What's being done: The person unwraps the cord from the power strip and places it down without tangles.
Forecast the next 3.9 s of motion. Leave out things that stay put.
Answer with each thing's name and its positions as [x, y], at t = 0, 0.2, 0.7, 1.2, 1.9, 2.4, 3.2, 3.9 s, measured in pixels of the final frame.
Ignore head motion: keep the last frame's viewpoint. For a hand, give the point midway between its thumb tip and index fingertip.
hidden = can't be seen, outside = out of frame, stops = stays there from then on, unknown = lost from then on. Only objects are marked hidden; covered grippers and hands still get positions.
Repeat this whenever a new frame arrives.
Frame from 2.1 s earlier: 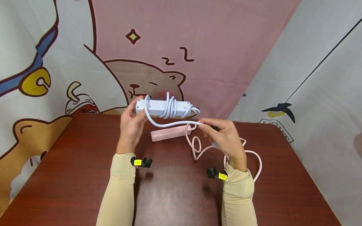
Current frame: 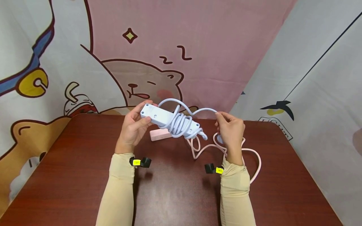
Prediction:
pale blue power strip with cord: [170, 121] [169, 120] [164, 111] [159, 106] [158, 105] [160, 105] stops
left hand: [155, 110] [154, 109] [148, 104] [144, 101] [143, 101] [146, 102] [148, 103] [149, 103]
right hand: [220, 113] [220, 116] [214, 126] [213, 139] [213, 146] [213, 142] [169, 125] [166, 129]

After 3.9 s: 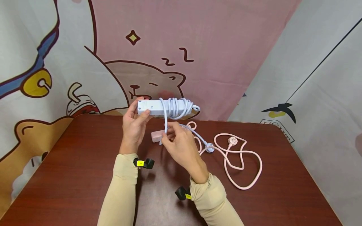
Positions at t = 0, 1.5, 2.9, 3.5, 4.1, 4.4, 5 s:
pale blue power strip with cord: [164, 107] [170, 116] [168, 115] [164, 110] [158, 105] stops
left hand: [151, 104] [156, 106] [153, 106] [148, 103] [142, 101] stops
right hand: [168, 130] [207, 111] [210, 114] [208, 118] [207, 121] [210, 123] [216, 123]

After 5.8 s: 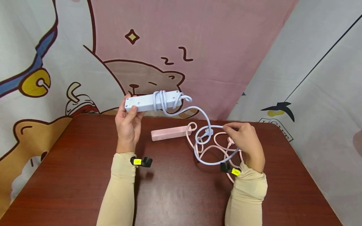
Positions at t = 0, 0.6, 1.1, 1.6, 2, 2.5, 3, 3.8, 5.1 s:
pale blue power strip with cord: [154, 102] [156, 103] [157, 103] [159, 104] [161, 104] [162, 105] [163, 107] [161, 108] [160, 110]
left hand: [137, 99] [140, 99] [141, 100] [143, 100] [145, 100] [147, 101] [149, 102] [146, 102] [145, 101]
right hand: [228, 127] [230, 139] [217, 131] [182, 123] [175, 123] [174, 125] [175, 126] [191, 113] [210, 113]

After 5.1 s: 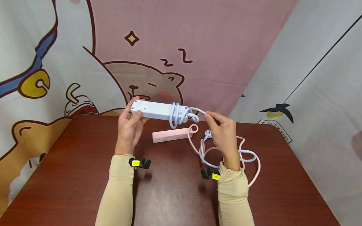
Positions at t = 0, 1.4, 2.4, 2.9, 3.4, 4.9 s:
pale blue power strip with cord: [159, 111] [158, 106] [160, 108] [163, 113] [164, 118] [159, 112]
left hand: [144, 103] [142, 102] [146, 103] [149, 105] [151, 106] [142, 103]
right hand: [209, 114] [197, 127] [203, 120] [214, 112] [221, 110] [211, 124]

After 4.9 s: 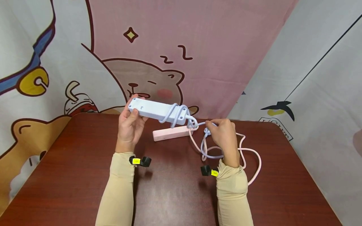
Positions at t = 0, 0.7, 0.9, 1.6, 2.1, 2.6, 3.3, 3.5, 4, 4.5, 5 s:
pale blue power strip with cord: [158, 110] [153, 104] [154, 104] [156, 104] [157, 105] [158, 105] [154, 104] [154, 104] [154, 105] [157, 109] [161, 116]
right hand: [211, 123] [203, 137] [202, 143] [198, 151] [186, 139] [185, 127] [183, 134] [186, 130] [186, 121] [205, 109] [221, 104]

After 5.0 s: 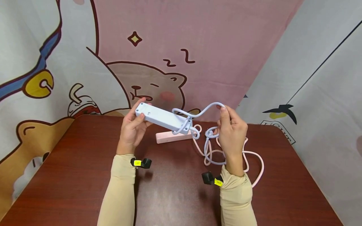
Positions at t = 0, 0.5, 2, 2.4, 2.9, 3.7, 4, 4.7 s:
pale blue power strip with cord: [163, 118] [160, 117] [148, 105] [149, 105] [151, 107] [149, 110] [141, 109] [120, 120]
left hand: [148, 104] [144, 104] [131, 101] [132, 101] [135, 101] [131, 101] [123, 102] [103, 114]
right hand: [224, 107] [219, 111] [205, 131] [202, 134] [203, 129] [226, 111] [238, 113] [250, 125]

